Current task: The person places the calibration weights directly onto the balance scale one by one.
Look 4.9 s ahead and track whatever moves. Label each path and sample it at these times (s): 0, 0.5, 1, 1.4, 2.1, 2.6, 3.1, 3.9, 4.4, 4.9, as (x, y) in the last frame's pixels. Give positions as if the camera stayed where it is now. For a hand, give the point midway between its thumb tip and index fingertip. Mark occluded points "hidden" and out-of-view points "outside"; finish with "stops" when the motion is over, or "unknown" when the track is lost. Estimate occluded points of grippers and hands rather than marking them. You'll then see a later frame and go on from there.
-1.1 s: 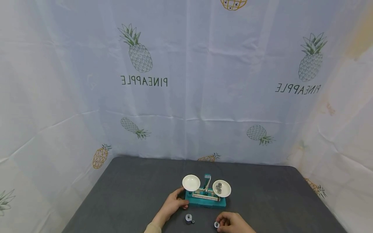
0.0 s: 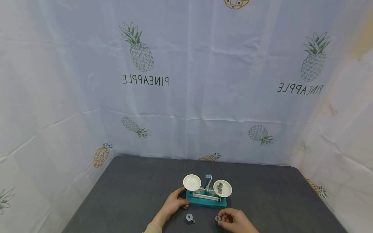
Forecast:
medium silver calibration weight: (218, 219) (225, 207) (225, 194) (225, 187) stops
right hand: (219, 224) (226, 211) (227, 197) (226, 191) (225, 191) (224, 191) (225, 191) (229, 191) (231, 194) (230, 197)

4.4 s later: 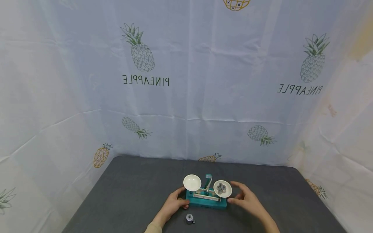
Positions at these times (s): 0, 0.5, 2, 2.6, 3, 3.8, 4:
left hand: (187, 197) (187, 197) (187, 197) (187, 198) (187, 199) (188, 213) (188, 217)
right hand: (231, 194) (230, 197) (226, 200) stops

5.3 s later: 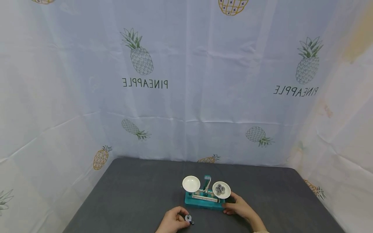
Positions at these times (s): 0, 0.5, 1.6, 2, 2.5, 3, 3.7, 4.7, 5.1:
large silver calibration weight: (188, 219) (187, 213) (191, 181) stops
left hand: (189, 224) (187, 216) (192, 185) (192, 182) (192, 183) (192, 183) (192, 183) (194, 208) (192, 220)

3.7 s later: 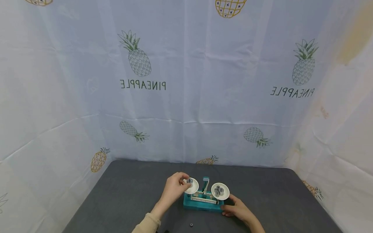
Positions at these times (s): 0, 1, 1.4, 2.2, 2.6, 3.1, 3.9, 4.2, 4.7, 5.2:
tiny dark metal calibration weight: (192, 225) (192, 225) (192, 225) (191, 224) (191, 223) (190, 223) (184, 199) (184, 189) (188, 186) (189, 187)
left hand: (190, 184) (192, 209) (190, 222) (191, 230) (191, 231) (191, 229) (184, 204) (185, 193) (188, 190) (188, 190)

